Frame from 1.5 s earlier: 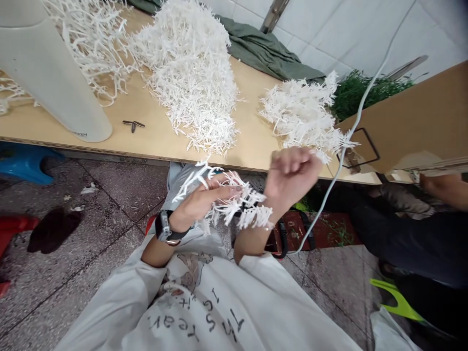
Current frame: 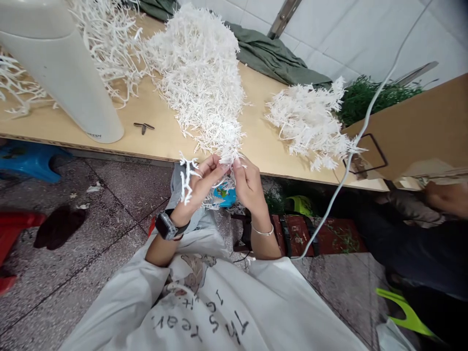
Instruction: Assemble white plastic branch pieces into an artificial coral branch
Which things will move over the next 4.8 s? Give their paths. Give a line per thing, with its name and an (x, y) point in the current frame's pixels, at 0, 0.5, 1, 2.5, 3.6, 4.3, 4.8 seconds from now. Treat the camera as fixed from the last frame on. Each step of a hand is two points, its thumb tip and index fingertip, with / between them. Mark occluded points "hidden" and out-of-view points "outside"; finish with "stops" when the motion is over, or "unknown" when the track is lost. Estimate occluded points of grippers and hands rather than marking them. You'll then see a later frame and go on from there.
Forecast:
white plastic coral branch: (211, 177) (217, 179) (218, 179) (211, 203) (196, 192) (197, 193) (195, 200)
left hand: (228, 164)/(223, 169) (237, 167)/(229, 177) (237, 164)/(236, 176) (222, 180)/(219, 197) (210, 167)/(209, 180) (228, 177)/(229, 192) (190, 177)/(215, 195)
right hand: (236, 162)/(230, 177) (253, 160)/(244, 174) (256, 159)/(233, 150) (364, 148)/(314, 167) (281, 120)/(268, 120) (238, 181)/(234, 206) (312, 172)/(271, 190)

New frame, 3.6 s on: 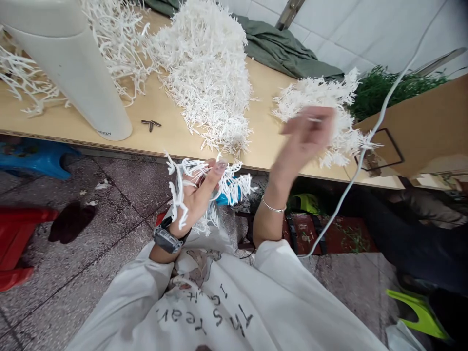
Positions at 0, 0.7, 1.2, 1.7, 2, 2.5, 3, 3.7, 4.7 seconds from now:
white plastic coral branch: (205, 187) (206, 188) (204, 195) (194, 183) (200, 181) (210, 178) (209, 181) hidden (207, 182)
left hand: (219, 162)/(217, 175) (237, 172)/(238, 186) (200, 171)/(223, 190) (210, 154)/(207, 185) (220, 162)/(212, 187) (220, 155)/(211, 178) (223, 155)/(212, 177) unknown
right hand: (292, 113)/(278, 113) (248, 176)/(243, 201) (327, 166)/(282, 184) (249, 131)/(242, 139) (234, 177)/(237, 198) (257, 157)/(247, 176) (253, 135)/(256, 125) (290, 173)/(275, 193) (229, 174)/(243, 161)

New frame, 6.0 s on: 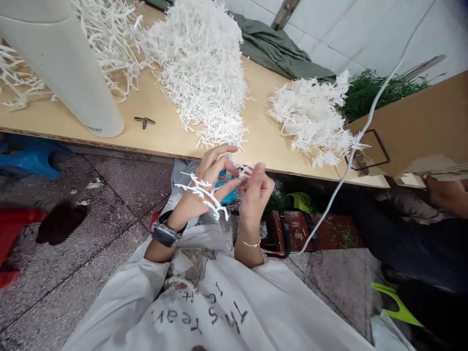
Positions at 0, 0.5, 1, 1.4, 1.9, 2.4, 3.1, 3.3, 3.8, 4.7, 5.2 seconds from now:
white plastic coral branch: (211, 191) (218, 194) (217, 208) (204, 192) (201, 192) (216, 205) (207, 200) (206, 203) (198, 201) (199, 195) (207, 192)
left hand: (242, 181)/(238, 176) (247, 198)/(237, 194) (236, 173)/(235, 194) (226, 165)/(227, 177) (225, 166)/(216, 189) unknown
right hand: (260, 163)/(250, 188) (245, 169)/(243, 191) (264, 148)/(252, 161) (241, 125)/(241, 121) (230, 178)/(242, 196) (300, 150)/(276, 184) (248, 158)/(230, 157) (234, 182)/(224, 179) (220, 187)/(226, 202) (241, 128)/(246, 130) (240, 186)/(234, 196)

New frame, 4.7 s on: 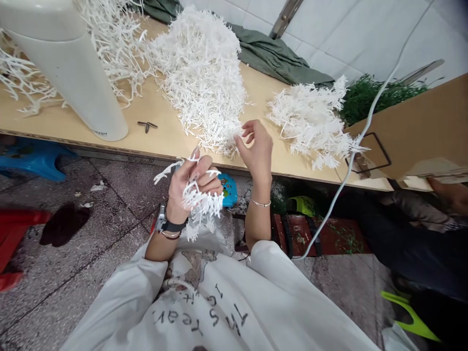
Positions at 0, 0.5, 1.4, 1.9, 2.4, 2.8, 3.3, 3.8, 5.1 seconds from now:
white plastic coral branch: (197, 195) (204, 192) (211, 192) (236, 229) (220, 223) (235, 225) (239, 223) (216, 199) (215, 181)
left hand: (198, 147)/(192, 179) (193, 149)/(205, 176) (225, 171)/(228, 181) (166, 246)/(175, 220) unknown
right hand: (239, 133)/(244, 135) (237, 187)/(231, 197) (254, 168)/(248, 188) (282, 183)/(271, 201) (254, 186)/(250, 206) (250, 172)/(256, 198) (268, 166)/(258, 185) (254, 130)/(256, 135) (227, 177)/(222, 183)

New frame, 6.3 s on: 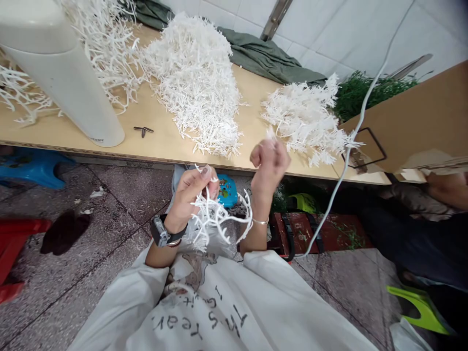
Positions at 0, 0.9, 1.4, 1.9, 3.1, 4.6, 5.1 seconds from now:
white plastic coral branch: (218, 213) (216, 172) (216, 185) (215, 188) (199, 200) (202, 197) (185, 196)
left hand: (207, 165)/(206, 195) (207, 155)/(219, 165) (214, 164)/(213, 185) (213, 169)/(217, 178) (183, 189)/(188, 193) (218, 171)/(198, 194) (179, 149)/(181, 187)
right hand: (266, 139)/(259, 153) (274, 134)/(245, 135) (223, 183)/(225, 184) (226, 182)/(232, 186) (198, 198)/(196, 200) (221, 172)/(227, 194) (273, 146)/(257, 165)

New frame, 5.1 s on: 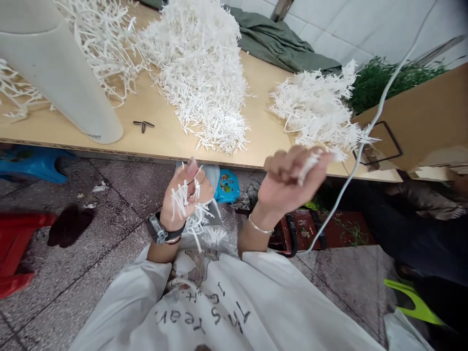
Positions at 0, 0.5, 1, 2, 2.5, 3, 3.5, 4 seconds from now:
white plastic coral branch: (190, 200) (207, 187) (199, 188) (215, 182) (211, 178) (212, 182) (221, 190) (213, 190)
left hand: (183, 150)/(185, 190) (207, 164)/(217, 185) (201, 162)/(200, 190) (220, 174)/(219, 185) (218, 176)/(220, 181) (216, 181)/(221, 176) (231, 190)/(219, 202) (219, 173)/(205, 194)
right hand: (291, 146)/(269, 166) (248, 146)/(231, 132) (220, 179)/(222, 187) (244, 127)/(241, 110) (239, 170)/(223, 193) (226, 161)/(221, 197) (237, 171)/(248, 196) (321, 160)/(304, 184)

